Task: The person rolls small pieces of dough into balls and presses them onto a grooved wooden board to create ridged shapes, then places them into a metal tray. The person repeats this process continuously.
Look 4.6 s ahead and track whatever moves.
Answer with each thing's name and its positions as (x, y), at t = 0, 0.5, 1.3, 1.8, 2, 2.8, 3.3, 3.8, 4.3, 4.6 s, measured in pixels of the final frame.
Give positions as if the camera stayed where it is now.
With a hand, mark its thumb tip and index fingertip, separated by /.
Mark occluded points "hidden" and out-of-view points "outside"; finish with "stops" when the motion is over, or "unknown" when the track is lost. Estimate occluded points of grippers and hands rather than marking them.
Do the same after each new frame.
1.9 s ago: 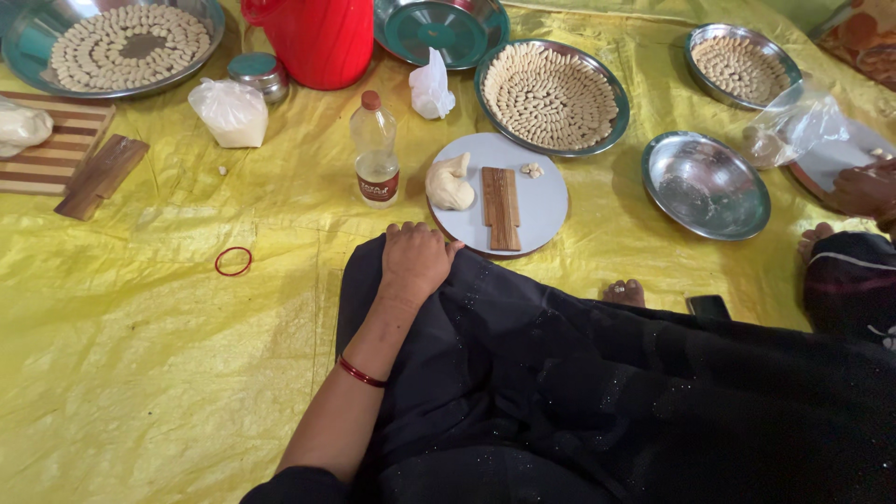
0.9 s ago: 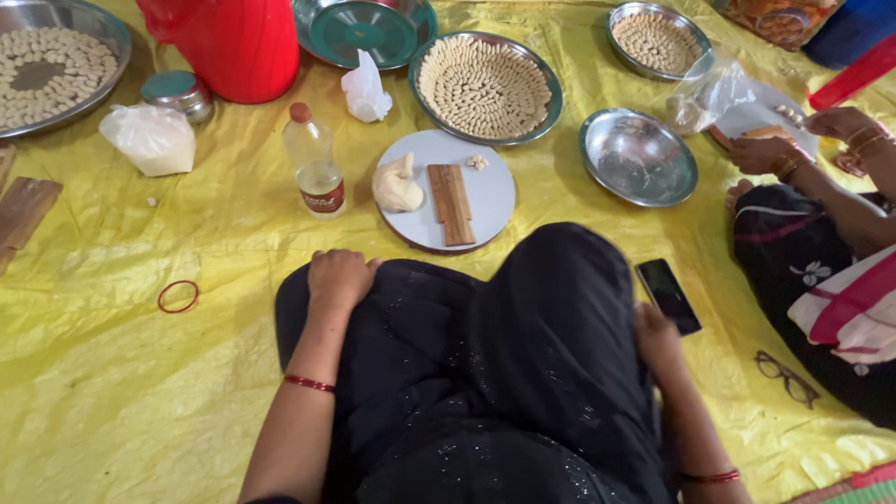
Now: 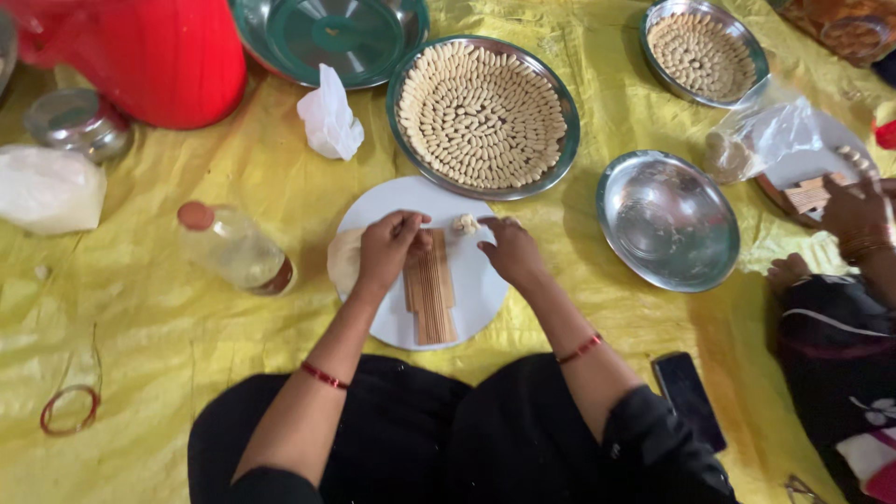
small dough piece: hidden (475, 220) hidden hidden hidden hidden hidden (387, 265) (438, 228) (432, 257)
left hand: (417, 221)/(427, 226) (401, 216)/(413, 215) (365, 209)/(430, 194) (347, 208)/(405, 186) (378, 219)/(429, 201) (393, 233)/(448, 217) (377, 231)/(404, 257) (342, 203)/(412, 193) (426, 249)/(412, 205) (419, 274)/(411, 201)
right hand: (479, 248)/(480, 224) (476, 225)/(476, 206) (344, 298)/(348, 217) (349, 308)/(351, 221) (335, 312)/(345, 212) (337, 318)/(332, 233) (333, 307)/(323, 232) (391, 260)/(381, 232) (432, 233)/(437, 223) (425, 268)/(427, 258)

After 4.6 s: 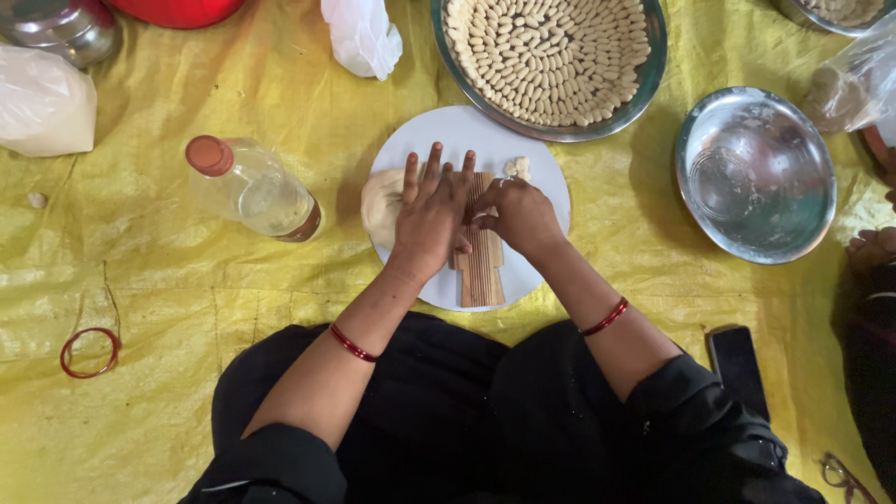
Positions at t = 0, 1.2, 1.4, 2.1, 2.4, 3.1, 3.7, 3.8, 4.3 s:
small dough piece: (486, 213) (497, 169) (609, 106) (648, 81) (647, 80) hidden hidden hidden hidden
small dough piece: hidden hidden hidden hidden hidden hidden (534, 187) (513, 194) hidden
left hand: (469, 233)/(474, 147) (467, 253)/(467, 150) (468, 253)/(468, 152) (471, 253)/(471, 151) (472, 253)/(472, 152) (478, 218)/(485, 152) (471, 185)/(472, 153) (445, 169)/(468, 150) (447, 196)/(489, 165)
right hand: (476, 225)/(479, 213) (509, 175)/(508, 157) (608, 111)/(614, 99) (657, 72)/(662, 71) (662, 76)/(661, 72) (562, 182)/(563, 164) (526, 193)/(529, 176) (502, 210)/(504, 184) (376, 263)/(381, 162)

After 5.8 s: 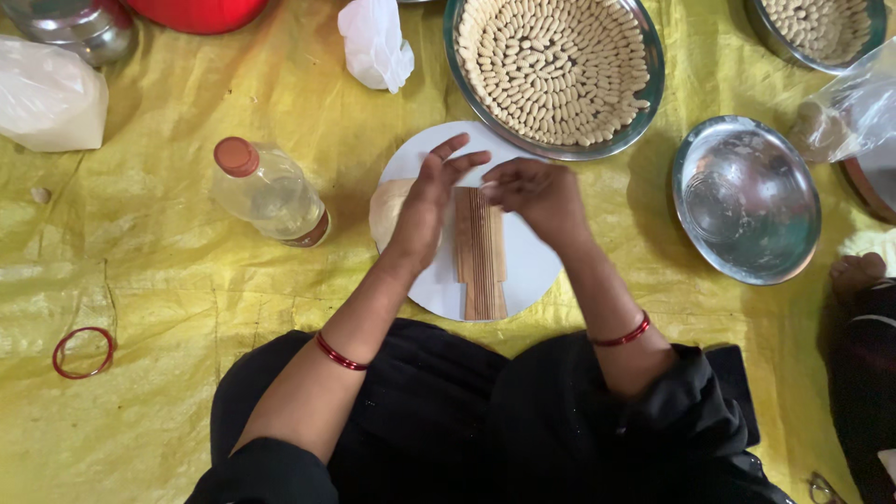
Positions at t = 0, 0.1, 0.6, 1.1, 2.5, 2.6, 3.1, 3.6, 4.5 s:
small dough piece: (489, 186) (496, 192) (490, 213) (491, 188) (642, 97) (644, 100) hidden hidden hidden
left hand: (440, 169)/(471, 144) (487, 202)/(478, 160) (480, 266)/(482, 174) (478, 271)/(481, 167) (471, 187)/(481, 161) (472, 187)/(481, 162) (521, 262)/(541, 226) outside/(668, 494) (513, 277)/(522, 254)
right hand: (485, 200)/(485, 182) (495, 199)/(498, 185) (483, 230)/(492, 208) (487, 194)/(492, 173) (652, 94)/(656, 90) (660, 93)/(662, 89) (883, 93)/(894, 84) outside (665, 136)/(654, 133)

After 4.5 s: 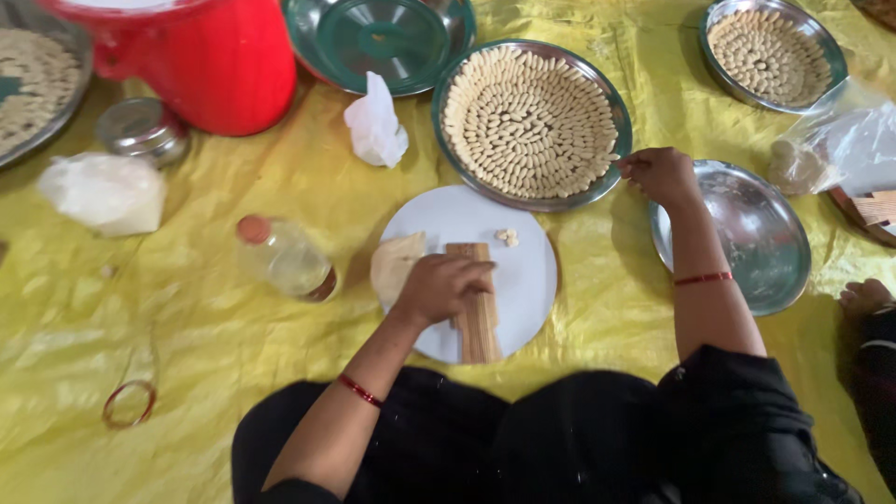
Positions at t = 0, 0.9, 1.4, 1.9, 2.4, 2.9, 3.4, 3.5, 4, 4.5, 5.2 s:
small dough piece: hidden hidden hidden hidden (514, 244) hidden hidden hidden hidden (447, 296) (477, 239)
left hand: (488, 298)/(494, 276) (466, 254)/(460, 238) (466, 254)/(460, 238) (459, 246)/(460, 239) (441, 234)/(468, 238) (435, 241)/(484, 233) (428, 251)/(469, 226) (420, 249)/(467, 229) (436, 254)/(475, 255) (418, 236)/(474, 234) (453, 229)/(458, 204)
right hand: (632, 168)/(622, 166) (614, 142)/(608, 141) (617, 141)/(610, 140) (575, 198)/(572, 192) (507, 255)/(523, 249) (414, 288)/(414, 249) (380, 320)/(380, 249) (383, 301)/(389, 232) (381, 303)/(376, 241) (456, 238)/(418, 203) (470, 249)/(475, 237)

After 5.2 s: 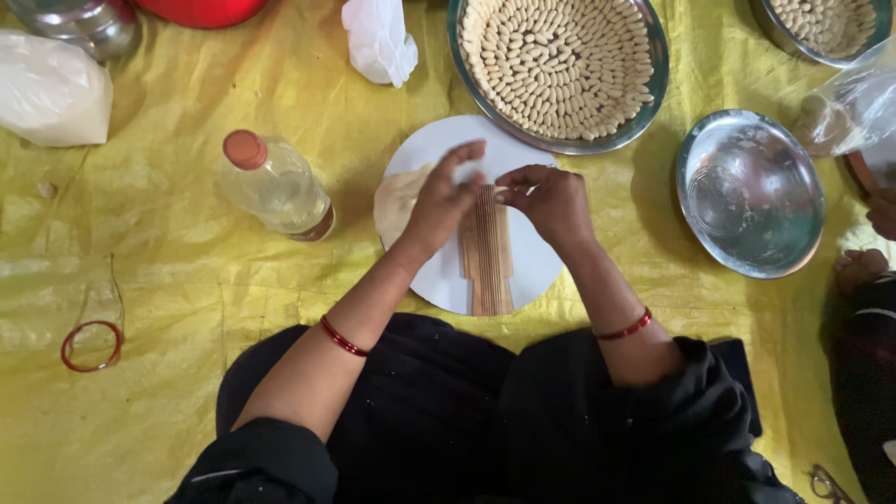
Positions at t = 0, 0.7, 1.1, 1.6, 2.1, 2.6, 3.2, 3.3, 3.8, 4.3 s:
grooved wooden board: (486, 249) (493, 242) (491, 227) (490, 228) (491, 230) (488, 228) (490, 229) (490, 231) (478, 233) (478, 233)
small dough piece: (500, 190) (495, 197) (482, 184) (485, 173) (520, 122) (510, 107) (510, 104) (509, 107) hidden hidden
left hand: (479, 179)/(484, 147) (476, 260)/(484, 172) (472, 251)/(490, 172) (471, 245)/(484, 170) (469, 257)/(483, 173) (471, 266)/(481, 168) (474, 254)/(481, 170) (473, 251)/(481, 169) (493, 245)/(525, 190) outside
right hand: (491, 201)/(497, 188) (487, 205)/(491, 179) (485, 180)/(483, 153) (496, 151)/(492, 148) (520, 131)/(524, 116) (521, 105)/(515, 96) (516, 102)/(513, 95) (514, 105)/(512, 98) (556, 131)/(557, 123) (557, 291)/(553, 279)

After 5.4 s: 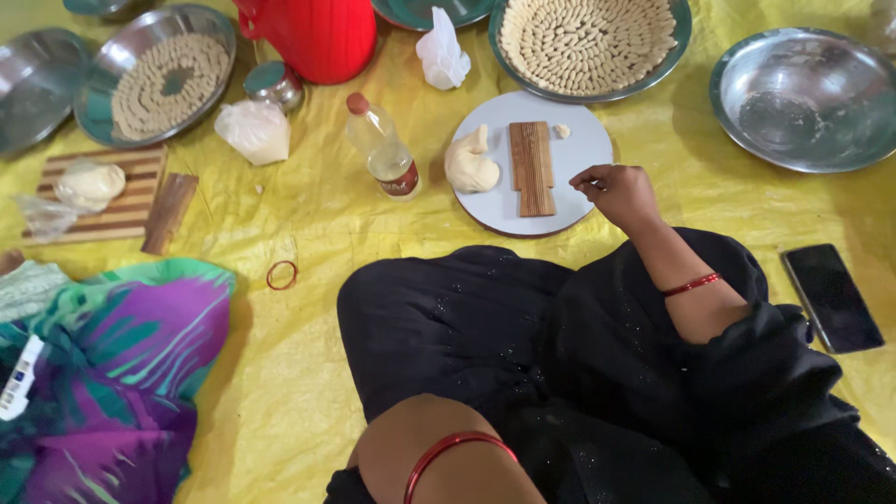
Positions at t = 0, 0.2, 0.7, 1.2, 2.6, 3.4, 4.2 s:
small dough piece: hidden hidden hidden (571, 129) hidden hidden (532, 105)
left hand: (384, 241)/(395, 204) (394, 268)/(405, 237) (495, 261)/(518, 234) (558, 151)/(584, 128) (492, 93)/(535, 78) (493, 112)/(517, 128) (506, 81)/(524, 82)
right hand: (582, 189)/(577, 182) (580, 188)/(574, 182) (575, 180)/(568, 174) (564, 134)/(569, 118) (462, 162)/(454, 99) (453, 150)/(445, 106) (526, 114)/(529, 106)

